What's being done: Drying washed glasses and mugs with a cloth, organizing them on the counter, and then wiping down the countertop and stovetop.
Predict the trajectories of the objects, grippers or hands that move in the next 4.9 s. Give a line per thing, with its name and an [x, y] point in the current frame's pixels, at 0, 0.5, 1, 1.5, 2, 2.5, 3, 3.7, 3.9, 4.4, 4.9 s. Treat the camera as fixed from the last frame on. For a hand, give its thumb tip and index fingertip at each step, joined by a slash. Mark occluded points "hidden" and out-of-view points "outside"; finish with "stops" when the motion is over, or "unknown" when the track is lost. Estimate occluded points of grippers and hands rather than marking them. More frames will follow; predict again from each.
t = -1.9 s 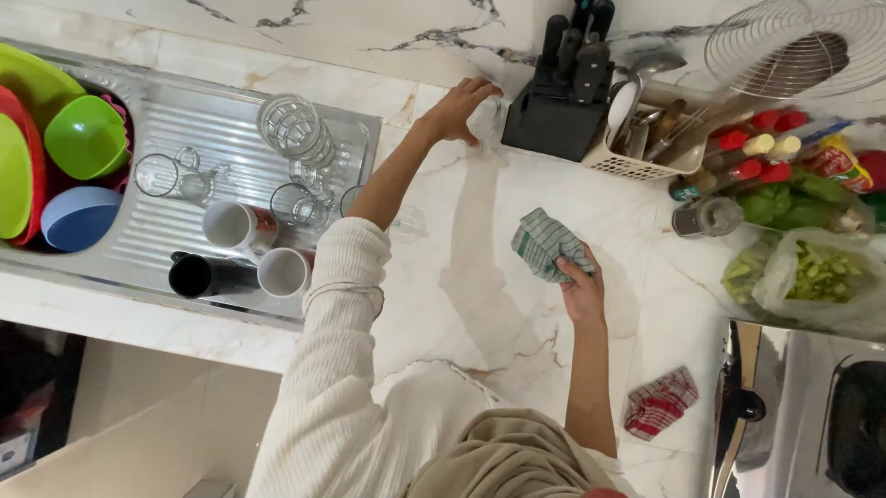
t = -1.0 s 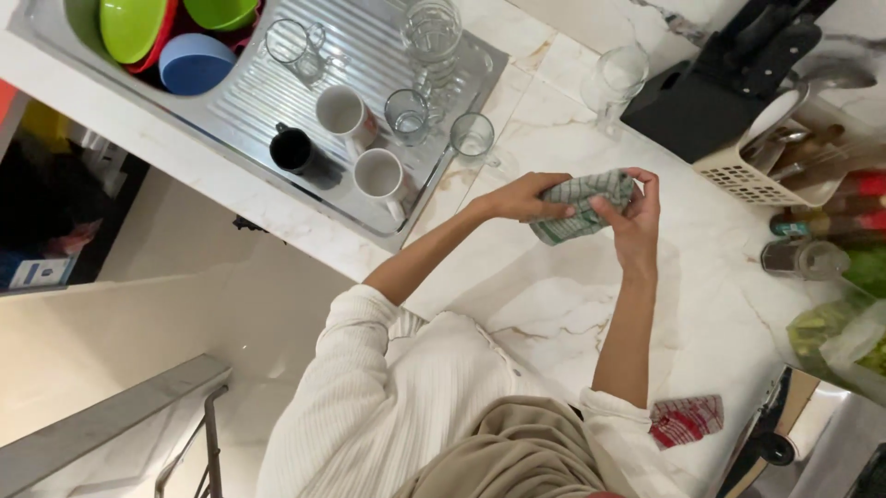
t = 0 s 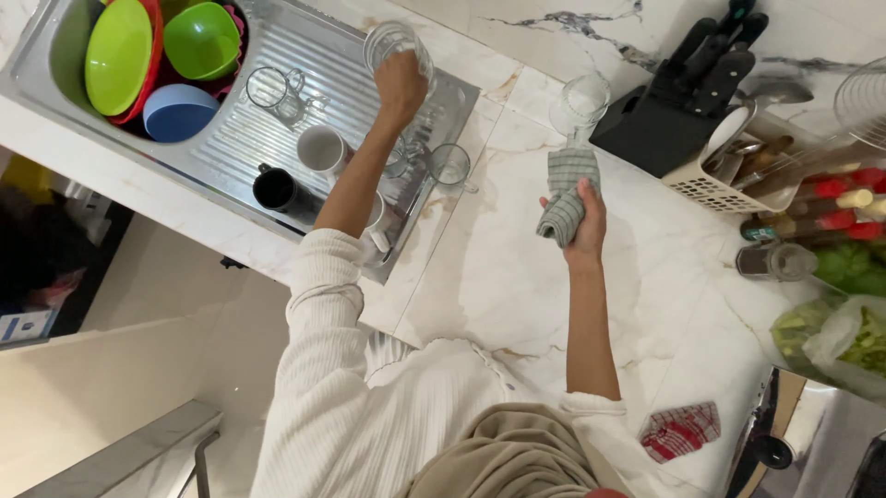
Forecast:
green checked cloth: [569, 194] [443, 155] [375, 240] [253, 384] [213, 385] [271, 334] [269, 327] [302, 396] [266, 338] [240, 417] [284, 366]
large faceted glass beer mug: [397, 58] [429, 161] [324, 265] [250, 382] [246, 371] [228, 384] [221, 372] [234, 365] [249, 367] [260, 396] [254, 361]
left hand: [416, 67]/[414, 67] [436, 165]/[432, 159] [380, 284]/[370, 269] [310, 355]/[296, 341] [281, 351]/[263, 342] [250, 382]/[242, 365] [244, 383]/[242, 365] [253, 365]/[254, 352] [254, 373]/[255, 359] [264, 364]/[268, 356] [261, 362]/[259, 340]
right hand: [585, 181]/[570, 168] [418, 125]/[418, 88] [338, 220]/[334, 202] [225, 386]/[208, 354] [210, 401]/[194, 370] [251, 326]/[243, 292] [245, 312]/[240, 293] [306, 403]/[297, 345] [253, 332]/[243, 295] [210, 423]/[193, 397] [273, 353]/[253, 322]

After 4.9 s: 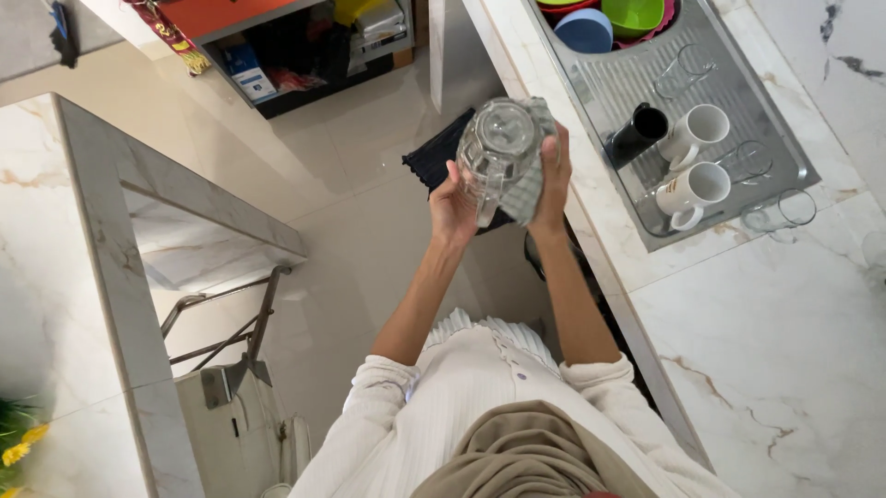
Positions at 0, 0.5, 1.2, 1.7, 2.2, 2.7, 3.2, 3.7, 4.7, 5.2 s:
green checked cloth: [530, 163] [531, 210] [540, 179] [489, 160] [508, 155] [537, 163] [547, 182] [569, 177] [694, 205] [740, 237]
large faceted glass beer mug: [498, 148] [502, 142] [491, 164] [498, 165] [517, 165] [544, 168] [549, 174] [568, 164] [701, 208] [744, 223]
left hand: [457, 169]/[470, 154] [458, 158]/[482, 145] [454, 152]/[504, 147] [450, 153]/[492, 148] [489, 165]/[492, 140] [503, 176]/[497, 127] [525, 167]/[547, 148] [541, 151]/[569, 141] [684, 191]/[691, 155] [729, 202]/[735, 211]
right hand: [554, 141]/[540, 116] [555, 156]/[527, 145] [514, 177]/[562, 137] [529, 222]/[490, 173] [517, 205]/[504, 159] [544, 194]/[546, 156] [559, 197]/[552, 162] [567, 198]/[568, 165] [702, 222]/[710, 192] [770, 253]/[759, 226]

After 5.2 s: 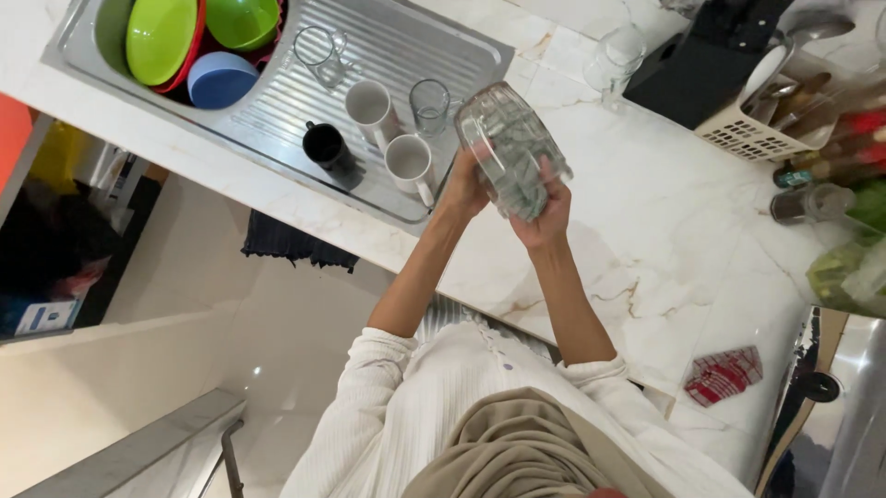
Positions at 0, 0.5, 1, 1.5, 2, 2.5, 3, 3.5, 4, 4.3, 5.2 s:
green checked cloth: [518, 166] [580, 141] [607, 139] [614, 152] [604, 176] [585, 180] [610, 164] [610, 156] [601, 155] [607, 161] [610, 104]
large faceted glass beer mug: [512, 148] [600, 124] [635, 111] [650, 96] [637, 133] [622, 117] [606, 9] [615, 0] [607, 14] [617, 11] [617, 11]
small clear glass mug: [511, 114] [511, 114] [511, 114] [511, 114] [511, 114] [511, 114] [511, 114] [511, 114] [511, 114] [511, 114] [590, 111]
left hand: [485, 144]/[504, 134] [571, 139]/[578, 96] [596, 132]/[599, 83] [596, 127]/[591, 72] [556, 156]/[602, 85] [570, 174]/[617, 100] [588, 64]/outside [586, 63]/outside [589, 69]/outside [543, 127]/[532, 87] [575, 135]/[576, 130]
right hand: [548, 160]/[523, 143] [613, 142]/[594, 123] [675, 154]/[621, 118] [605, 169]/[617, 118] [645, 180]/[619, 156] [621, 142]/[574, 135] [603, 156]/[618, 124] [603, 153]/[619, 119] [599, 146]/[607, 125] [615, 149]/[614, 132] [594, 111]/[597, 99]

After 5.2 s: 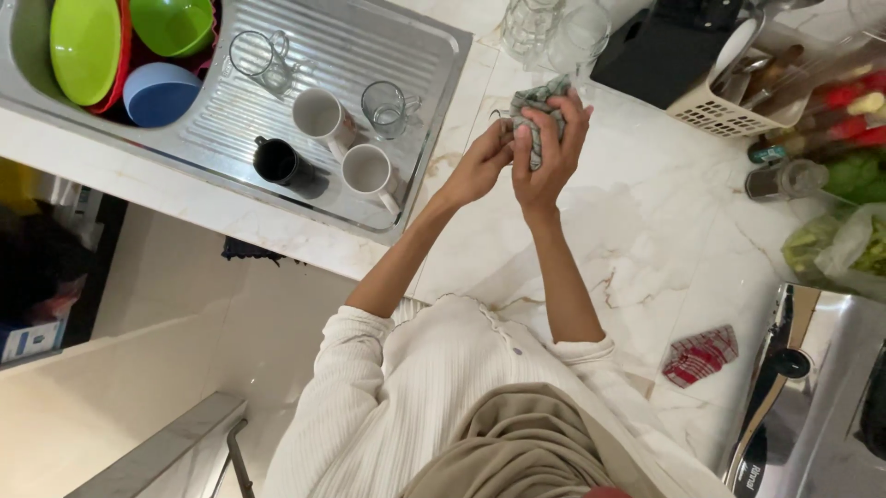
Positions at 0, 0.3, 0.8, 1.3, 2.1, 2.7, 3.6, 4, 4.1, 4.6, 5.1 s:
green checked cloth: [539, 118] [582, 106] [581, 117] [546, 150] [587, 122] [576, 142] [561, 139] [525, 145] [534, 130] [541, 178] [559, 183]
small clear glass mug: [518, 127] [542, 118] [556, 100] [518, 158] [556, 126] [551, 126] [515, 130] [494, 118] [496, 113] [525, 138] [538, 156]
left hand: [514, 143]/[516, 137] [527, 137]/[542, 116] [507, 110]/[536, 101] [498, 103]/[495, 127] [547, 137]/[554, 125] [520, 130]/[534, 123] [503, 143]/[504, 100] [486, 114]/[504, 92] [486, 112]/[501, 96] [539, 154]/[536, 103] [537, 185]/[549, 118]
right hand: [522, 127]/[525, 112] [567, 112]/[575, 89] [571, 130]/[610, 100] [558, 152]/[554, 123] [567, 129]/[595, 98] [588, 130]/[599, 108] [570, 120]/[605, 95] [492, 189]/[541, 126] [528, 176]/[542, 125] [537, 201]/[529, 165] [608, 167]/[548, 150]

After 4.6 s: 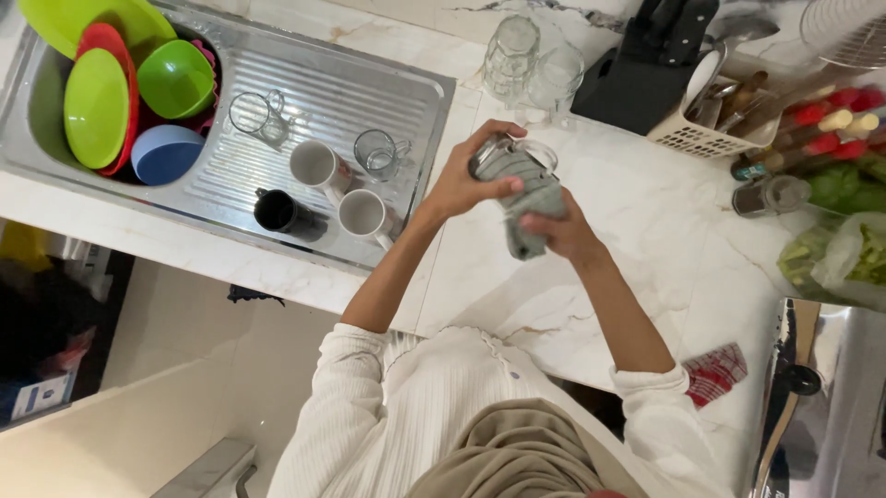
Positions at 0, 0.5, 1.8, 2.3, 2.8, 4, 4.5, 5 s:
green checked cloth: [529, 201] [546, 205] [555, 211] [623, 231] [630, 236] [479, 204] [407, 205] [457, 176]
small clear glass mug: [508, 165] [521, 181] [531, 179] [587, 139] [593, 134] [560, 140] stops
white mug with red print: [367, 214] [367, 214] [367, 214] [367, 214] [367, 214] [344, 230] [361, 229] [404, 209]
left hand: [523, 178]/[518, 132] [524, 207]/[530, 145] [537, 224]/[549, 164] [592, 166]/[591, 117] [599, 161]/[584, 114] [386, 232]/[364, 218] [406, 228]/[406, 211] [446, 224]/[443, 208]
right hand: [526, 222]/[517, 189] [590, 187]/[534, 175] [569, 199]/[562, 195] [625, 219]/[628, 219] [635, 224]/[638, 223] [482, 195]/[480, 187] [391, 223]/[391, 179] [443, 165]/[443, 147]

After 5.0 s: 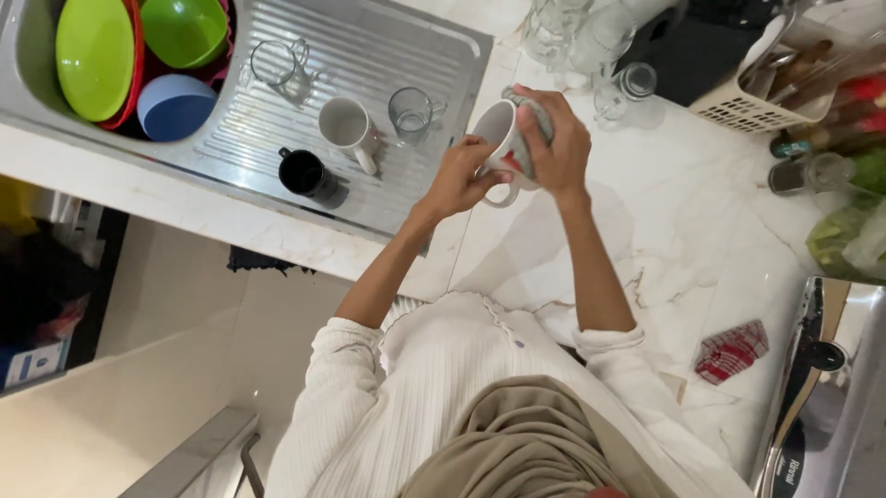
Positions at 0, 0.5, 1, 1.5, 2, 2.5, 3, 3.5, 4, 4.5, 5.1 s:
green checked cloth: [533, 122] [566, 112] [586, 125] [590, 135] [580, 162] [560, 148] [536, 205] [562, 208] [544, 203] [556, 194] [587, 204]
white mug with red print: [507, 142] [531, 139] [555, 129] [553, 144] [544, 128] [534, 133] [548, 151] [568, 157] [572, 151] [584, 150] [604, 150]
left hand: [508, 178]/[506, 161] [486, 151]/[491, 154] [505, 141]/[524, 139] [505, 157]/[519, 137] [473, 114]/[503, 104] [487, 116]/[525, 119] [532, 150]/[531, 115] [546, 157]/[549, 115] [551, 134]/[555, 114] [550, 131]/[546, 111] [560, 192]/[569, 107]
right hand: [521, 110]/[519, 91] [596, 96]/[558, 82] [577, 107]/[574, 96] [608, 103]/[576, 96] [588, 138]/[598, 121] [524, 186]/[582, 128] [519, 200]/[515, 179] [519, 209]/[533, 172] [518, 205]/[531, 178] [525, 198]/[544, 161] [578, 171]/[566, 147]

